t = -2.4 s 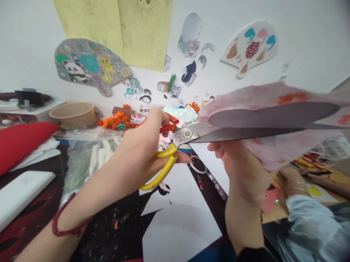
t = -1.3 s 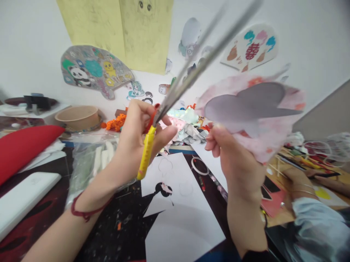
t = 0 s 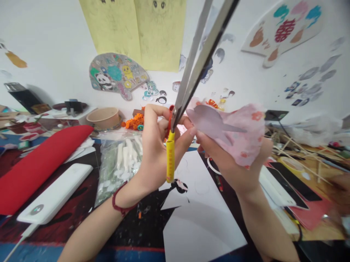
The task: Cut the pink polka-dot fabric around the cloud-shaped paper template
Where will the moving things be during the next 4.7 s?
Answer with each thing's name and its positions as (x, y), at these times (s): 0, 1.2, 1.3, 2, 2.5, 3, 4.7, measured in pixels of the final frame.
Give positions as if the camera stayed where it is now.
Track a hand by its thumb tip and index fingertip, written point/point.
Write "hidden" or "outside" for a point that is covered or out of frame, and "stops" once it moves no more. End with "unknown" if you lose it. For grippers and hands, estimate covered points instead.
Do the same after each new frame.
large scissors with yellow and red handles: (178, 111) (198, 127) (185, 121) (201, 130) stops
pink dotted fabric with cloud-shaped paper template: (227, 131) (319, 102) (333, 97) (274, 116) (278, 118) hidden (291, 119)
left hand: (209, 130)/(174, 122) (198, 150)/(180, 122) (187, 144)/(174, 120) (204, 148)/(181, 130) (203, 149)/(183, 128) (200, 147)/(184, 128) (188, 151)/(183, 126)

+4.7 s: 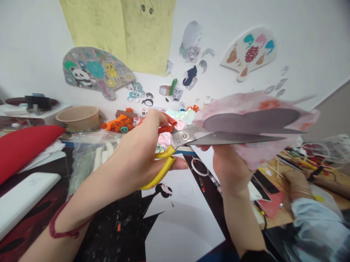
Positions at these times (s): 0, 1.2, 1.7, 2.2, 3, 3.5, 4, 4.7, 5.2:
large scissors with yellow and red handles: (185, 136) (186, 136) (186, 136) (153, 108) (175, 124) (168, 117) (160, 113) (166, 117) (156, 109)
pink dotted fabric with cloud-shaped paper template: (254, 127) (258, 129) (240, 124) (225, 119) (181, 148) (191, 141) (192, 144) stops
left hand: (172, 154)/(167, 129) (181, 152)/(169, 131) (177, 153)/(172, 129) (175, 126)/(159, 120) (178, 147)/(161, 130) (180, 147)/(165, 125) (182, 144)/(157, 132) (184, 144)/(163, 124) (175, 139)/(155, 120)
right hand: (205, 140)/(250, 120) (198, 140)/(219, 114) unknown

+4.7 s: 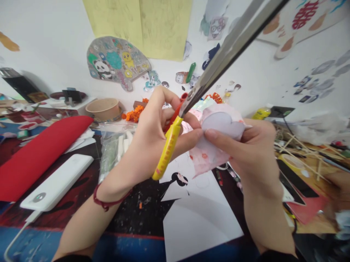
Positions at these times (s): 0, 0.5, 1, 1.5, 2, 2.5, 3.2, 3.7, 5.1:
large scissors with yellow and red handles: (189, 102) (179, 93) (183, 99) (189, 99) (177, 88) (185, 96) (177, 93) (185, 92) (206, 120)
pink dotted fabric with cloud-shaped paper template: (217, 135) (217, 136) (216, 135) (214, 135) (217, 129) (211, 129) (201, 122) (215, 114) (239, 121)
left hand: (210, 133)/(185, 111) (198, 128)/(177, 107) (198, 127)/(182, 109) (197, 130)/(181, 111) (196, 118)/(174, 103) (210, 126)/(181, 107) (189, 118)/(170, 106) (200, 119)/(175, 104) (207, 134)/(187, 125)
right hand: (205, 132)/(219, 146) (204, 132)/(215, 144) (204, 132)/(217, 143) (201, 133)/(215, 145) (208, 125)/(210, 128) (205, 125)/(218, 140) (192, 127)/(197, 129) (214, 110)/(215, 120) (240, 108)/(241, 110)

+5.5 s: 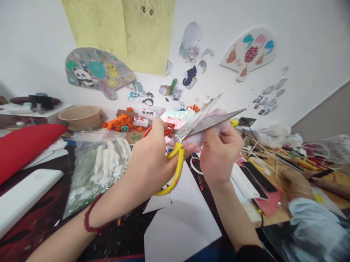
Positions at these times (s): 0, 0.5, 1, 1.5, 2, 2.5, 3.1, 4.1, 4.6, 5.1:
large scissors with yellow and red handles: (184, 132) (185, 131) (181, 128) (187, 133) (188, 134) (189, 135) (190, 136) (189, 135) (190, 138) (169, 115)
pink dotted fabric with cloud-shaped paper template: (208, 130) (202, 134) (201, 131) (214, 130) (213, 131) (212, 133) (212, 135) (214, 137) (215, 136) (210, 133)
left hand: (184, 144)/(167, 137) (186, 145)/(168, 138) (182, 142)/(164, 135) (188, 149)/(170, 138) (189, 148)/(170, 139) (192, 148)/(173, 142) (193, 150)/(174, 145) (181, 154)/(170, 137) (186, 155)/(172, 138) (185, 139)/(163, 124)
right hand: (205, 122)/(206, 123) (199, 124)/(198, 128) (199, 121)/(197, 127) (209, 124)/(209, 123) (205, 126)/(206, 129) (205, 127)/(204, 126) (210, 128)/(205, 130) (215, 129)/(213, 128) (217, 129)/(219, 129) (223, 124)/(221, 127)

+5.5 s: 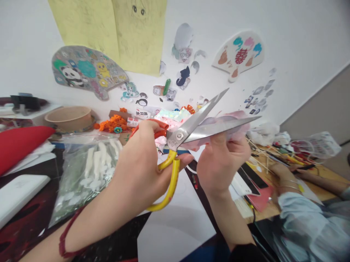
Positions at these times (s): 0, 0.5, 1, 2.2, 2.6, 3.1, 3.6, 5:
large scissors with yellow and red handles: (179, 136) (180, 139) (182, 140) (186, 143) stops
pink dotted fabric with cloud-shaped paper template: (216, 129) (218, 128) (212, 132) (209, 140) (208, 142) (207, 143) (209, 143) (215, 137)
left hand: (179, 152)/(163, 134) (180, 154)/(162, 139) (181, 155)/(164, 141) (177, 158)/(165, 153) (179, 158)/(166, 154) (182, 157)/(168, 152) (179, 158)/(166, 154) (179, 158)/(161, 153)
right hand: (214, 121)/(217, 123) (211, 121)/(212, 132) (205, 126)/(206, 134) (205, 130)/(202, 135) (209, 130)/(201, 134) (204, 131)/(201, 134) (205, 131)/(205, 129) (208, 130)/(210, 133)

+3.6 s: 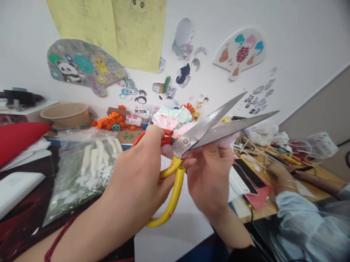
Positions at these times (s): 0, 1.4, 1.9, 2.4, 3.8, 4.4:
pink dotted fabric with cloud-shaped paper template: (209, 141) (215, 135) (216, 138) (206, 136) (215, 133) (213, 133)
left hand: (177, 157)/(164, 152) (178, 157)/(159, 151) (186, 162)/(162, 136) unknown
right hand: (205, 128)/(205, 127) (208, 128)/(210, 130) (212, 131)/(214, 133) (212, 125)/(212, 141) (208, 129)/(212, 131) (211, 123)/(207, 133)

